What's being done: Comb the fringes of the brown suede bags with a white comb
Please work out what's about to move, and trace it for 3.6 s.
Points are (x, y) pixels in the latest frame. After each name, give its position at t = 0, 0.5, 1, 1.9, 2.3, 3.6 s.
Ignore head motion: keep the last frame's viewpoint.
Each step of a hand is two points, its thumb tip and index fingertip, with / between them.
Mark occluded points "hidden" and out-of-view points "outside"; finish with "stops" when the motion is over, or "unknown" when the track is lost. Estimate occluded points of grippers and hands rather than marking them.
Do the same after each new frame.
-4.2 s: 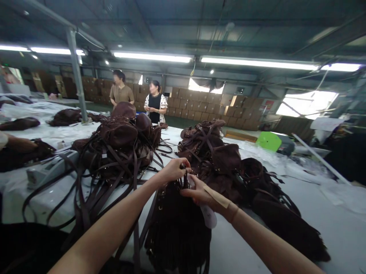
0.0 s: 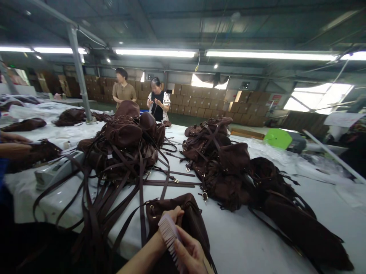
brown suede fringed bag: (182, 222) (180, 228) (175, 230) (173, 226) (167, 232) (151, 234)
white comb: (173, 242) (222, 209) (207, 234) (198, 233) (206, 213) (169, 196)
left hand: (183, 211)/(178, 218) (179, 187)/(176, 197) (161, 177)/(160, 186) (171, 210)/(172, 216) (158, 198)/(151, 211) (177, 213)/(178, 209)
right hand: (176, 241)/(167, 229) (211, 214)/(221, 201) (196, 232)/(203, 227) (192, 234)/(196, 231) (203, 217)/(204, 209) (169, 174)/(166, 192)

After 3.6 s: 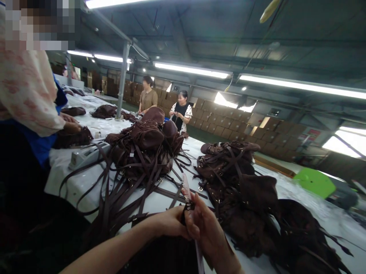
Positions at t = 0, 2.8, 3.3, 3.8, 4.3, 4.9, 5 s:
brown suede fringed bag: (163, 253) (165, 233) (169, 241) (175, 237) (180, 246) (181, 248) (182, 249)
white comb: (192, 217) (181, 252) (188, 240) (200, 233) (190, 223) outside (257, 273)
left hand: (193, 238)/(194, 234) (182, 227)/(180, 237) (178, 214)/(173, 220) (172, 201)/(172, 205) (186, 217)/(185, 210) (183, 209)/(182, 216) (183, 207)/(181, 215)
right hand: (195, 193)/(187, 211) (191, 250)/(191, 233) (187, 244)/(190, 232) (198, 233)/(197, 227) (196, 221)/(186, 217) (254, 264)/(227, 239) (249, 259)/(226, 234)

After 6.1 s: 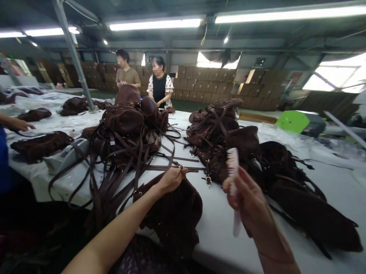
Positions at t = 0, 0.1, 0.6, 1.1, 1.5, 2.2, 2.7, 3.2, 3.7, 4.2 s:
brown suede fringed bag: (174, 212) (175, 210) (172, 213) (178, 214) (180, 202) (180, 195) (179, 194) (179, 190) (164, 201) (185, 198)
white comb: (234, 186) (215, 188) (198, 188) (218, 235) (200, 248) (226, 250) (213, 210) (183, 222) (187, 197) (198, 220)
left hand: (185, 168)/(182, 177) (190, 166)/(189, 171) (142, 227)/(142, 238) (160, 190)/(158, 184) (167, 180)/(170, 176) (181, 227)/(197, 227) (181, 228)/(191, 225) (183, 206)/(186, 207) (185, 211)/(190, 189) (194, 196)/(193, 194)
right hand: (229, 178)/(224, 169) (205, 179)/(208, 172) (193, 190)/(194, 187) (208, 218)/(207, 215) (197, 210)/(198, 212) (222, 239)/(220, 239) (219, 213)/(214, 201) (182, 224)/(179, 226) (186, 183)/(183, 196) (198, 217)/(197, 211)

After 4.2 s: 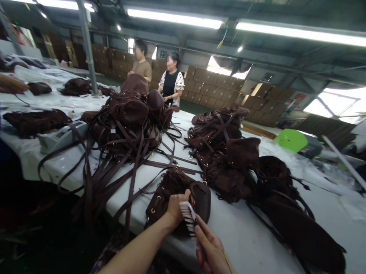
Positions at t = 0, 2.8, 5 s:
brown suede fringed bag: (180, 199) (181, 200) (183, 209)
white comb: (192, 225) (222, 235) hidden
left hand: (190, 199)/(189, 197) (190, 187)/(185, 192) (200, 252)/(206, 229)
right hand: (194, 221)/(191, 214) (220, 240)/(227, 221) unknown

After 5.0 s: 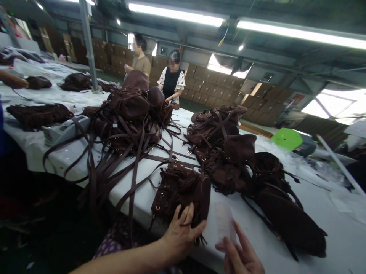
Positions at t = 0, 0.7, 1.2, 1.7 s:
white comb: hidden (207, 225) (197, 218) (192, 212)
left hand: (197, 235)/(203, 215) (188, 218)/(182, 204) (175, 222)/(176, 220) (178, 205)/(179, 207)

